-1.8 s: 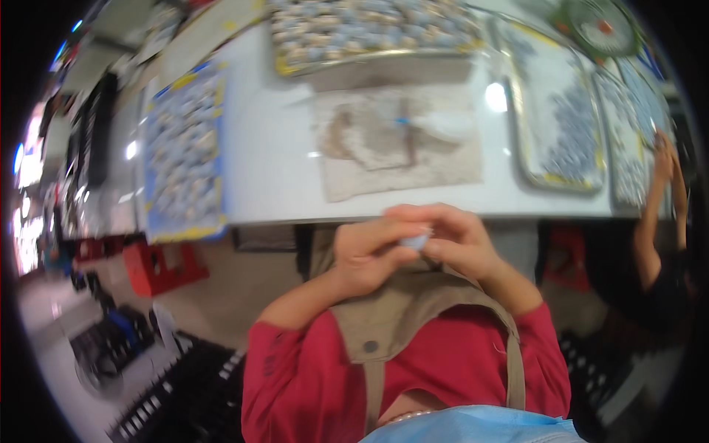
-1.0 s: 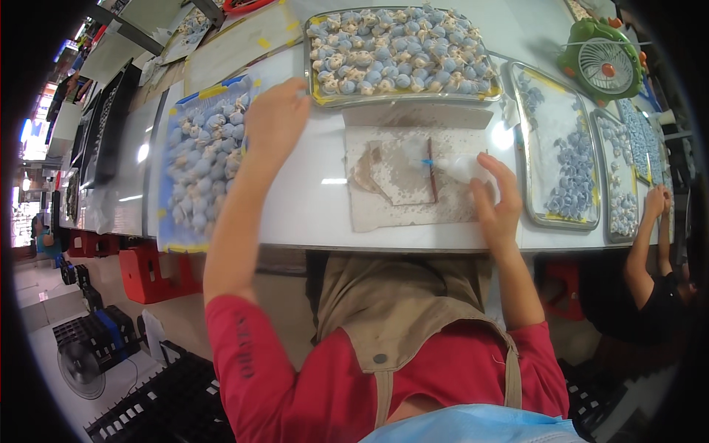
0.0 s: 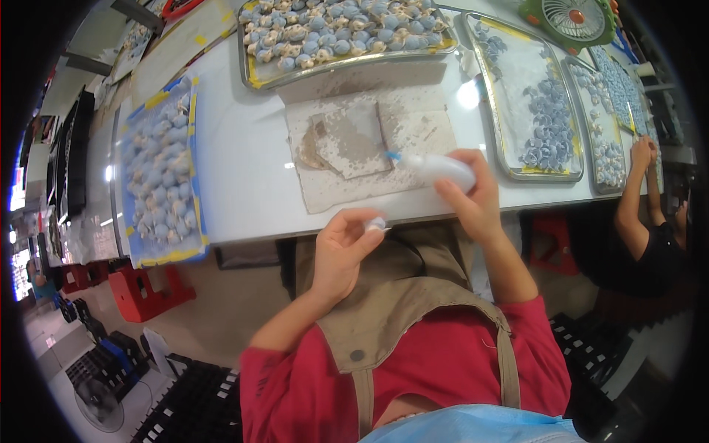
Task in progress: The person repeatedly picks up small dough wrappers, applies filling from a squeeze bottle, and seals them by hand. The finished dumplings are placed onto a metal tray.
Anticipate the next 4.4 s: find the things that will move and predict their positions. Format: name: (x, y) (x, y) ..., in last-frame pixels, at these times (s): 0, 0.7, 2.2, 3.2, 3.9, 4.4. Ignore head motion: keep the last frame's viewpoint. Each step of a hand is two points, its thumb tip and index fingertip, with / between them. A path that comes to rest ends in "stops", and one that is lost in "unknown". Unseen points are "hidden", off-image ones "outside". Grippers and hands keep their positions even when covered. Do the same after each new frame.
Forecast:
white squeeze bottle with blue tip: (441, 171) (452, 234) (458, 182) (419, 132) stops
small blue and cream figurine: (376, 225) (375, 232) (370, 227) (395, 224) stops
small blue shell piece: hidden hidden hidden hidden (415, 224) (397, 228)
left hand: (377, 233)/(375, 211) (386, 244)/(374, 217) (376, 237)/(367, 215) (398, 237)/(394, 211) (406, 239)/(398, 203) (399, 239)/(394, 205)
right hand: (437, 183)/(446, 161) (440, 241)/(461, 217) (451, 179)/(462, 169) (498, 84)/(498, 76) (425, 225)/(429, 212) (412, 236)/(415, 224)

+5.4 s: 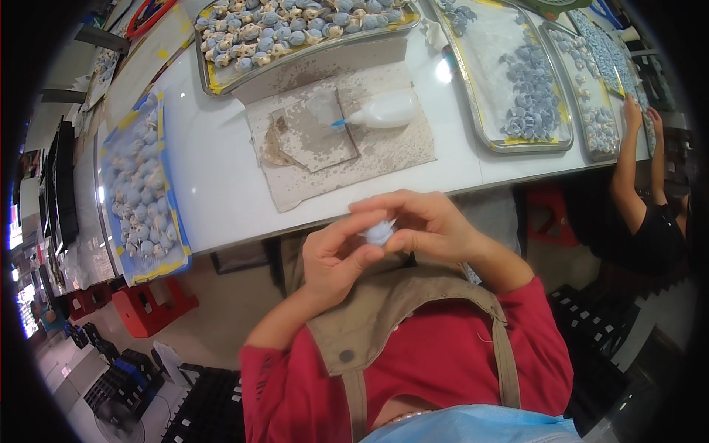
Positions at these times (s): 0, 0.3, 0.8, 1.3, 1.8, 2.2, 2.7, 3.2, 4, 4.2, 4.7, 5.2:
white squeeze bottle with blue tip: (384, 112) (384, 112) (384, 112) (384, 112) (384, 112) (384, 112) (387, 118) (445, 196) (432, 218) (435, 215) (436, 209) (407, 128)
small blue and cream figurine: (378, 233) (379, 242) (372, 238) (384, 236) (148, 216) hidden hidden hidden hidden hidden hidden hidden
small blue and cream figurine: hidden hidden hidden hidden hidden hidden (279, 168) (358, 213) (353, 215) stops
small blue shell piece: (380, 234) (380, 244) (373, 239) (386, 236) (148, 216) hidden hidden hidden hidden hidden hidden hidden
left hand: (379, 251)/(377, 217) (384, 259)/(384, 228) (368, 252)/(367, 223) (382, 247)/(383, 225) (151, 203)/(143, 196) (245, 66)/(252, 54) (261, 173)/(275, 146) (366, 227)/(357, 195) (365, 231)/(354, 196) (362, 229)/(353, 196) (357, 225)/(351, 198) (342, 227)/(353, 198)
right hand: (388, 252)/(364, 207) (388, 252)/(367, 217) (386, 247)/(355, 214) (397, 245)/(370, 208) (401, 154)/(394, 133) (409, 120)/(406, 103) (395, 132)/(396, 103) (439, 204)/(452, 177) (415, 227)/(438, 199) (419, 222)/(440, 196) (422, 215)/(440, 192) (410, 123)/(417, 118)

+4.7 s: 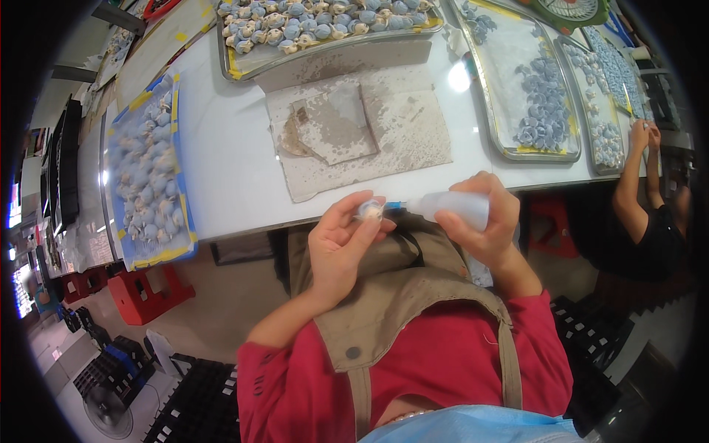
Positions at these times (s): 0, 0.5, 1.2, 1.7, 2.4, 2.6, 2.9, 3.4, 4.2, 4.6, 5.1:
white squeeze bottle with blue tip: (453, 208) (428, 129) (404, 101) stops
small blue and cream figurine: (371, 210) (371, 213) (394, 218) (391, 201) (383, 209) (386, 209) (388, 211) (390, 211) (389, 213) (396, 235) (385, 240)
small blue shell piece: hidden hidden (524, 82) (473, 144) (387, 208) (388, 210) (393, 217) (394, 219) (391, 214) (397, 236) (386, 241)
left hand: (373, 220)/(368, 193) (359, 221)/(370, 193) (384, 226)/(394, 199) (384, 206)/(388, 181) (384, 219)/(386, 186) (393, 226)/(390, 185) (395, 230)/(391, 187) (396, 231)/(392, 191) (389, 225)/(388, 199) (397, 249)/(398, 219) (383, 256)/(385, 226)
right hand: (438, 214)/(457, 193) (431, 124)/(437, 120) (523, 89)/(528, 78) (459, 152)/(475, 136) (405, 218)/(406, 206) (405, 218)/(407, 208) (407, 223)/(410, 215) (410, 229)/(413, 221) (405, 224)/(410, 199) (400, 249)/(379, 213) (395, 251)/(371, 214)

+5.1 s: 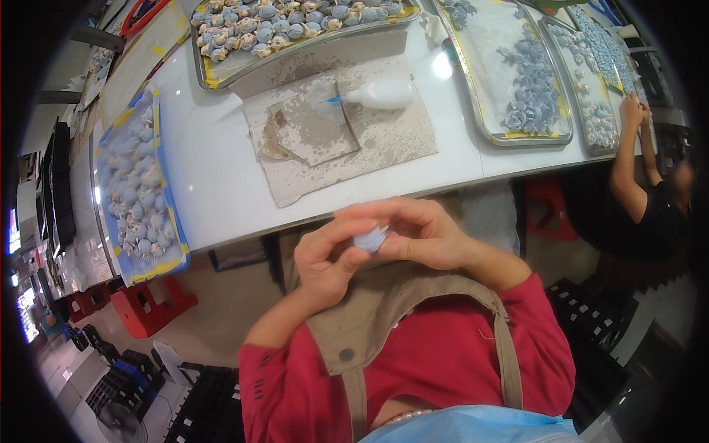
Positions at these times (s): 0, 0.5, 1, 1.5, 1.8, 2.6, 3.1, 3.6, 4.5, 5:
white squeeze bottle with blue tip: (382, 94) (382, 94) (382, 94) (382, 94) (382, 94) (384, 114) (442, 210) (426, 215) (428, 206) (389, 115)
small blue and cream figurine: (370, 239) (377, 237) (367, 235) (152, 199) hidden hidden hidden hidden hidden hidden
small blue shell piece: (371, 240) (377, 240) (367, 236) (152, 199) hidden hidden hidden hidden hidden hidden
left hand: (369, 256)/(369, 225) (385, 256)/(380, 227) (374, 246)/(371, 223) (160, 176)/(151, 168) (221, 59)/(217, 48) (347, 221)/(347, 193) (359, 225)/(347, 192) (362, 228)/(349, 196) (355, 226)/(346, 196) (336, 230)/(347, 194)
right hand: (381, 250)/(353, 213) (389, 246)/(361, 214) (376, 239)/(353, 212) (403, 107)/(397, 85) (400, 107)/(400, 81) (391, 130)/(397, 105) (430, 218)/(448, 191) (411, 223)/(435, 199) (412, 213)/(435, 191) (405, 111)/(411, 105)

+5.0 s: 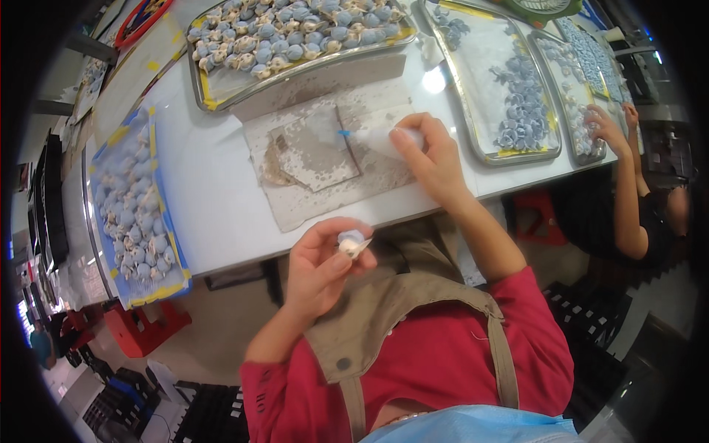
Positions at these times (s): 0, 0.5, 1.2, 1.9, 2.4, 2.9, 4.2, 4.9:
small blue and cream figurine: (352, 244) (375, 231) (364, 227) (379, 238) (389, 261) (372, 264) hidden hidden
small blue shell piece: hidden hidden (371, 229) (381, 239) (390, 263) (374, 265) hidden hidden
left hand: (344, 256)/(351, 220) (373, 244)/(373, 214) (370, 244)/(362, 208) (378, 251)/(376, 221) (392, 277)/(393, 246) (371, 278)/(373, 250) (141, 166)/(135, 160) (243, 155)/(242, 125)
right hand: (403, 135)/(408, 129) (493, 74)/(489, 61) (384, 240)/(388, 223) (393, 245)/(385, 204) (394, 276)/(369, 242) (382, 274)/(353, 239) (409, 134)/(406, 115) (392, 144)/(397, 114)

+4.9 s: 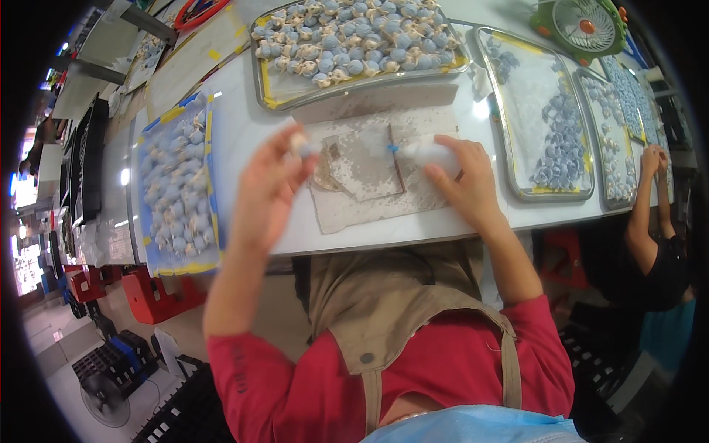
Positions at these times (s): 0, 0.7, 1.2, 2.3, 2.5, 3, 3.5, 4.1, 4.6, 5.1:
white squeeze bottle with blue tip: (432, 156) (470, 246) (461, 255) (463, 233) (442, 172) (445, 159) stops
small blue and cream figurine: (302, 145) (381, 246) (389, 246) (385, 245) (389, 249) (398, 248) (409, 249) (398, 249) stops
left hand: (299, 157)/(301, 128) (395, 256)/(390, 224) (398, 262)/(391, 232) (388, 254)/(381, 233) (386, 258)/(385, 233) (395, 258)/(394, 233) (407, 258)/(403, 232) (396, 257)/(394, 234) (402, 263)/(400, 242) (397, 262)/(395, 239)
right hand: (436, 167)/(445, 140) (461, 255)/(477, 227) (446, 262)/(467, 236) (450, 233)/(468, 213) (444, 171)/(453, 163) (574, 137)/(579, 133) (551, 118)/(551, 110) (555, 112)/(553, 100) (531, 126)/(532, 113) (504, 102)/(503, 91)

